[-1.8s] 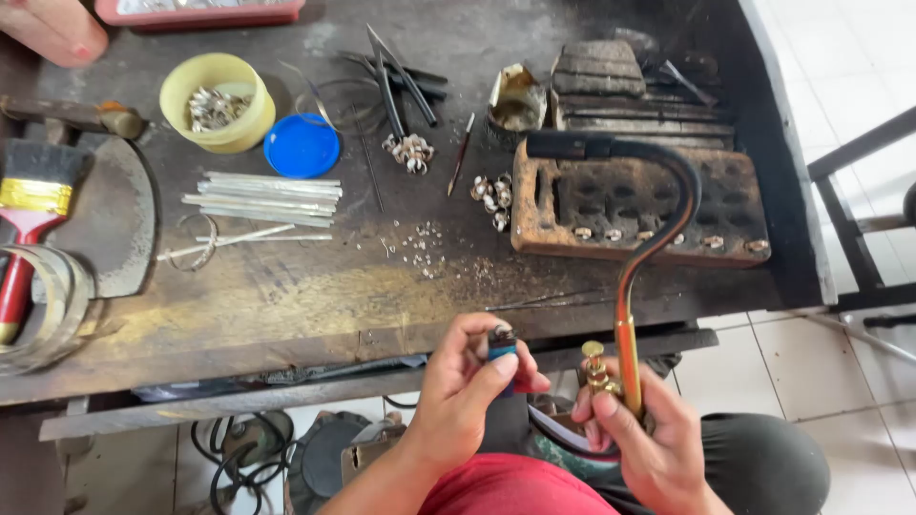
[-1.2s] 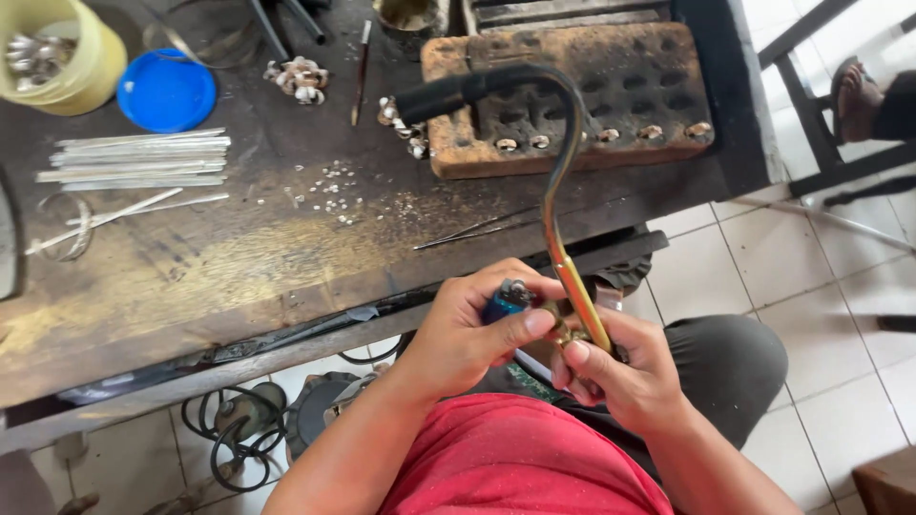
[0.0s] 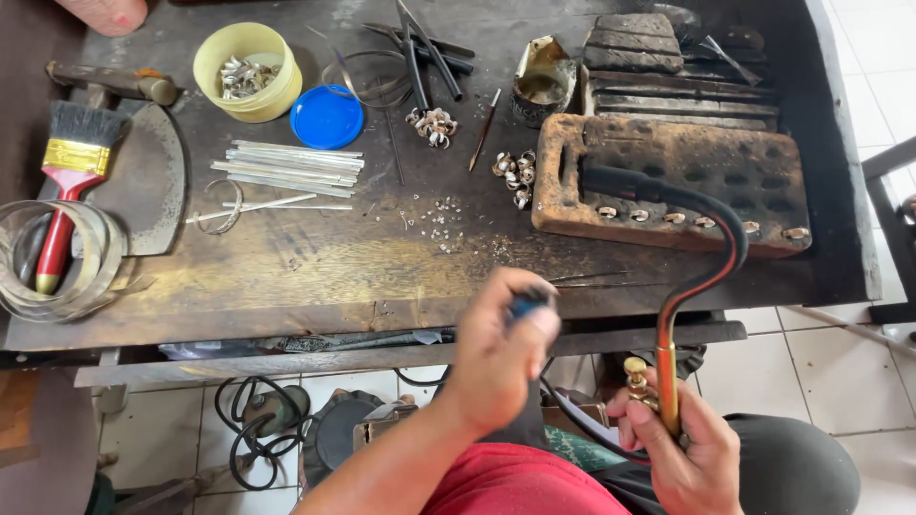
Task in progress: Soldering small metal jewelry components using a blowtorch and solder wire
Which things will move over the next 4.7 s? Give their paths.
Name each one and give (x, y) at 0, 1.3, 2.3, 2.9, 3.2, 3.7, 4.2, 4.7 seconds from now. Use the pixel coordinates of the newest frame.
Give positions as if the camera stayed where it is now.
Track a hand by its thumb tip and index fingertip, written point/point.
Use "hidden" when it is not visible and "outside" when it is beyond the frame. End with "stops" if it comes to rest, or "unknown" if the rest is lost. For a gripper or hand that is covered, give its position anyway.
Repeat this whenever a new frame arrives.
curved black and brass blowtorch: (676, 298) (631, 306) (840, 350) (815, 318) (889, 376) (844, 341) (815, 317) (808, 313)
blue lighter: (527, 309) (530, 244) (287, 259) (275, 271) stops
thin solder wire: (394, 146) (394, 146) (394, 146) (394, 146) (394, 146) (390, 145) (388, 144) (359, 163)
left hand: (551, 317)/(551, 301) (488, 176)/(569, 236) (286, 278)/(282, 232) (476, 302)/(470, 269) (416, 176)/(389, 187) (402, 177)/(379, 172) (370, 186)/(344, 195) (325, 182)/(327, 175)
right hand: (640, 409)/(638, 383) (610, 399)/(601, 411) (786, 369)/(782, 340) (747, 372)/(732, 356) (819, 408)/(808, 395) (813, 422)/(803, 407) (801, 406)/(797, 390) (795, 408)/(790, 400)

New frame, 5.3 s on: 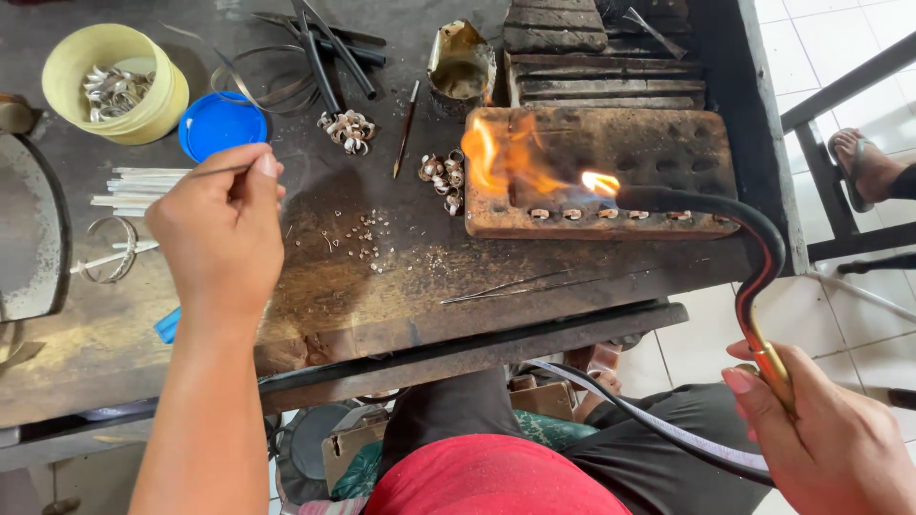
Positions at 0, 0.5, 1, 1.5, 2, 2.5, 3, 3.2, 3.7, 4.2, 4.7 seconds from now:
curved black and brass blowtorch: (750, 290) (762, 321) (790, 326) (741, 333) (753, 347) (776, 341) (764, 340) (789, 349) (749, 347) (797, 349) (742, 346)
thin solder wire: (240, 169) (459, 282) (477, 266) (473, 270) (474, 260) (476, 264) stops
left hand: (262, 162)/(276, 164) (458, 293)/(470, 271) (480, 283)/(483, 267) stops
right hand: (738, 376)/(737, 365) (756, 402)/(747, 411) (756, 397)/(756, 404) (725, 416)/(734, 405) (728, 417)/(733, 413) (733, 409)/(736, 407) (732, 409)/(737, 403) (742, 418)/(748, 413) (727, 425)/(735, 411) (740, 416)/(750, 417) (720, 424)/(730, 407)

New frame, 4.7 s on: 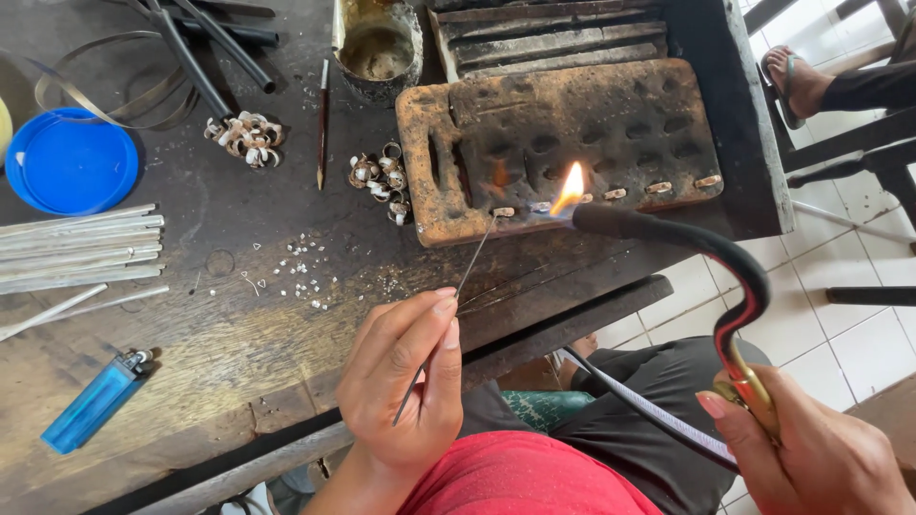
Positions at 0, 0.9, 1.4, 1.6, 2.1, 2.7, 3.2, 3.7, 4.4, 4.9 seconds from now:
curved black and brass blowtorch: (734, 319) (726, 322) (725, 324) (745, 323) (776, 330) (776, 318) (741, 323) (726, 326) stops
right hand: (723, 406)/(729, 384) (718, 404)/(725, 395) (715, 407)/(723, 394) (724, 403)/(733, 389) (734, 411)/(740, 394) (733, 396)/(736, 393) (720, 402)/(722, 391) stops

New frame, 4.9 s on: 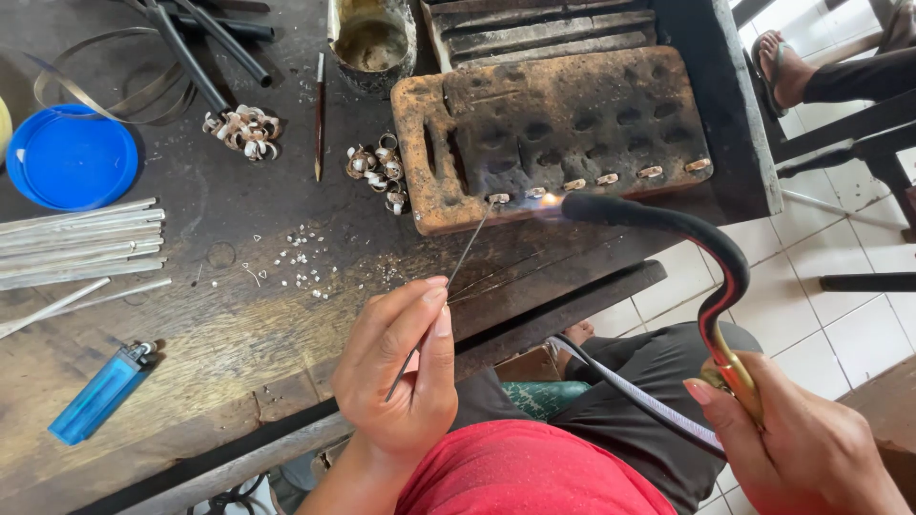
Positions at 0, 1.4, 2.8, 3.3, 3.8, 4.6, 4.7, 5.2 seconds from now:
curved black and brass blowtorch: (716, 302) (717, 306) (715, 309) (748, 308) (722, 302) (720, 306) (716, 305) (760, 302)
right hand: (710, 398)/(715, 374) (710, 387)/(717, 377) (707, 394)/(715, 386) (739, 393)/(748, 379) (723, 391)/(730, 377) (711, 394)/(719, 372) (708, 396)/(716, 372) (725, 382)/(726, 375)

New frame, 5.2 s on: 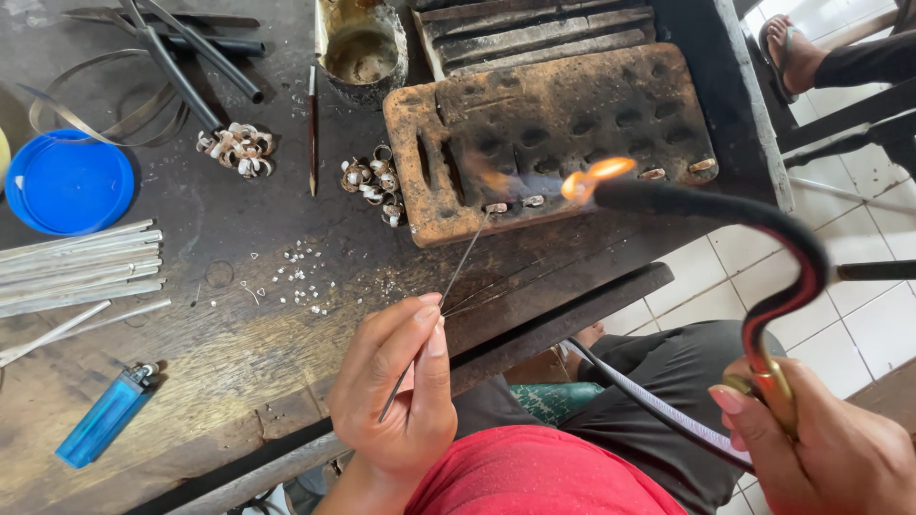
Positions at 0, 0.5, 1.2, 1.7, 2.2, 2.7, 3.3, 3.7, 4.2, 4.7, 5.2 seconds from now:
curved black and brass blowtorch: (770, 308) (705, 311) (710, 311) (699, 312) (710, 316) (763, 310) (763, 320) (784, 315) (723, 313) (727, 311) (738, 310)
right hand: (735, 392)/(736, 383) (704, 407)/(722, 400) (704, 405)/(714, 397) (696, 407)/(710, 399) (703, 407)/(712, 390) (729, 395)/(733, 379) (720, 392)/(728, 382) (733, 392)/(741, 377) (705, 398)/(710, 378) (703, 399)/(704, 382) (725, 392)/(724, 386)

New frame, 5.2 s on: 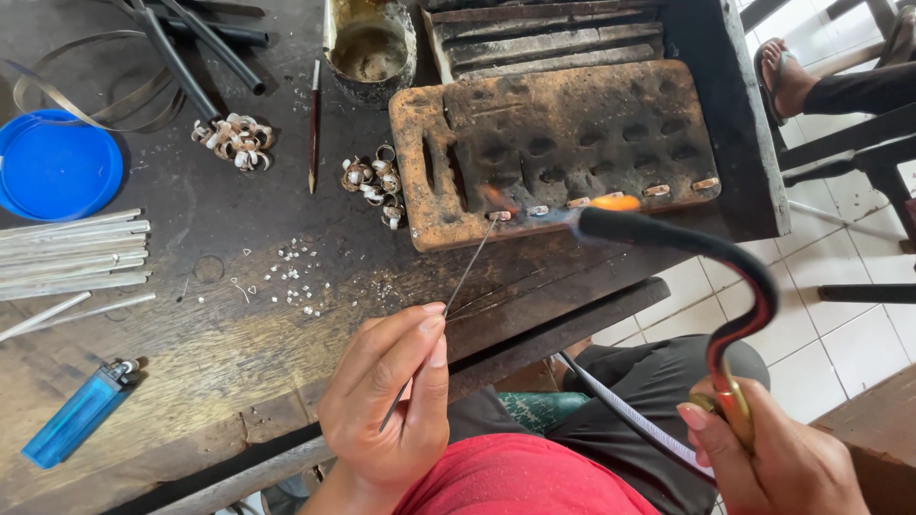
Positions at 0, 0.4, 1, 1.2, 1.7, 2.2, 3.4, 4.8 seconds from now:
curved black and brass blowtorch: (731, 330) (718, 333) (756, 328) (743, 335) (766, 332) (716, 329) (726, 325) (743, 329)
right hand: (716, 412)/(715, 406) (689, 415)/(690, 400) (710, 409)/(711, 400) (702, 419)/(705, 404) (713, 417)/(719, 406) (689, 418)/(693, 400) (693, 411)/(697, 396) (683, 413)/(683, 398)

